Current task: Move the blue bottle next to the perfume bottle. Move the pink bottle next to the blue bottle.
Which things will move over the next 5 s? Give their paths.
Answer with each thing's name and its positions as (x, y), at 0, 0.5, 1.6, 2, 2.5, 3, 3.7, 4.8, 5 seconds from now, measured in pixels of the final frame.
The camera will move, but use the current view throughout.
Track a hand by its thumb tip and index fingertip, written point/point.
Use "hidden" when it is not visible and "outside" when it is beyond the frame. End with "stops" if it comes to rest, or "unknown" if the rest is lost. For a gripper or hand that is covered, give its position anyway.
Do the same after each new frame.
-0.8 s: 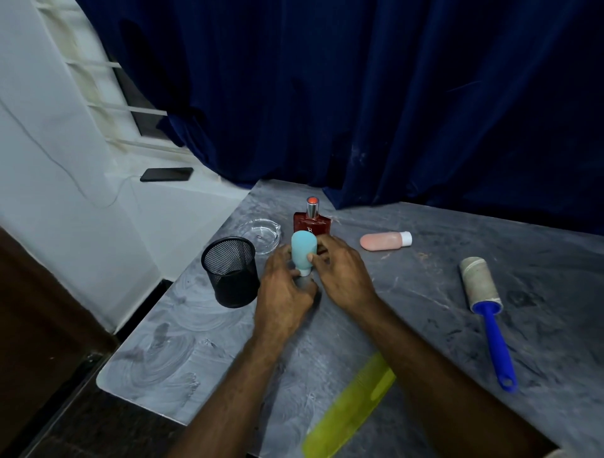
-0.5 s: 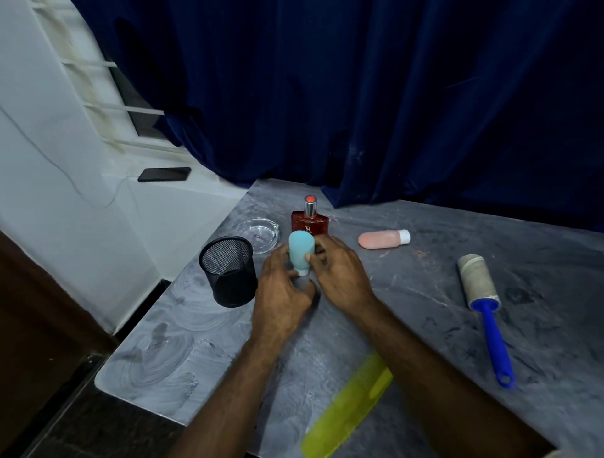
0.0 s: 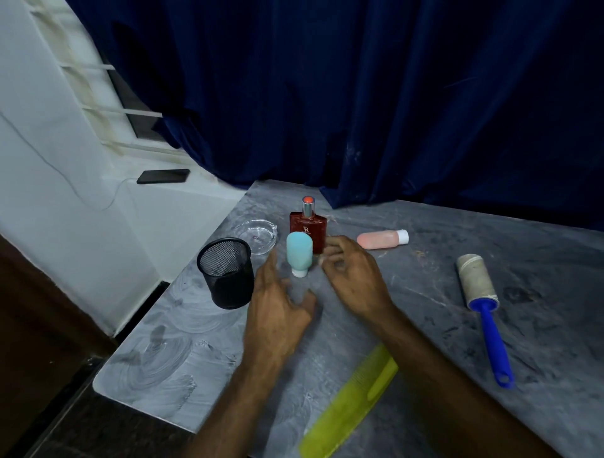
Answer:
pink squeeze bottle: (381, 239) (401, 238) (412, 249) (365, 264) (286, 270) (284, 279) stops
left hand: (312, 289)/(274, 246) (404, 257)/(404, 227) (425, 257)/(411, 236) (362, 286)/(349, 264) (290, 307)/(282, 266) (295, 315)/(280, 272) (299, 320)/(279, 274) (287, 378)/(287, 348) outside/(311, 444)
right hand: (325, 257)/(327, 239) (447, 273)/(444, 254) (437, 269)/(418, 268) (375, 263)/(387, 246) (292, 269)/(290, 243) (291, 280)/(285, 251) (293, 282)/(289, 252) (388, 304)/(381, 282) (418, 330)/(411, 326)

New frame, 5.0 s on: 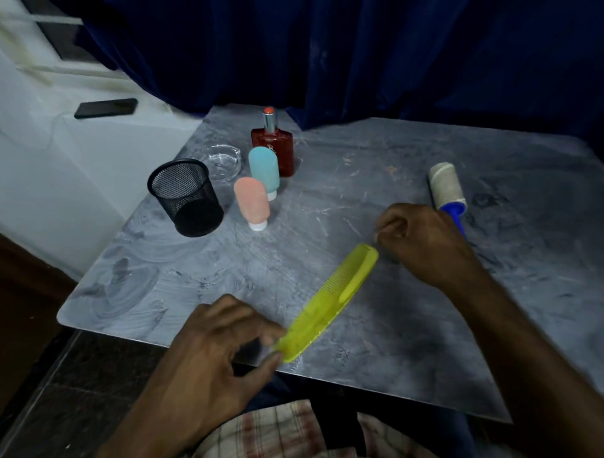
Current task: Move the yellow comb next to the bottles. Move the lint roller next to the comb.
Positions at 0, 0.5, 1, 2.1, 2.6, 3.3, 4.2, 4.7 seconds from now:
yellow comb: (327, 303) (326, 301) (326, 235) (306, 210) (306, 209) (305, 204) stops
lint roller with blue handle: (454, 212) (454, 212) (454, 212) (454, 212) (454, 212) (454, 215) (339, 211) (341, 211)
left hand: (282, 355)/(283, 341) (289, 364)/(286, 342) (301, 315)/(294, 281) (294, 261)/(287, 237) (306, 266)/(289, 245) (439, 244)/(428, 222) (338, 251)/(345, 213) (344, 247)/(342, 221)
right hand: (387, 235)/(381, 233) (372, 248)/(375, 249) (356, 174)/(357, 169) (326, 168)/(319, 166) (325, 169)/(317, 167) (471, 213)/(472, 217) (336, 220)/(341, 227) (339, 221)/(343, 227)

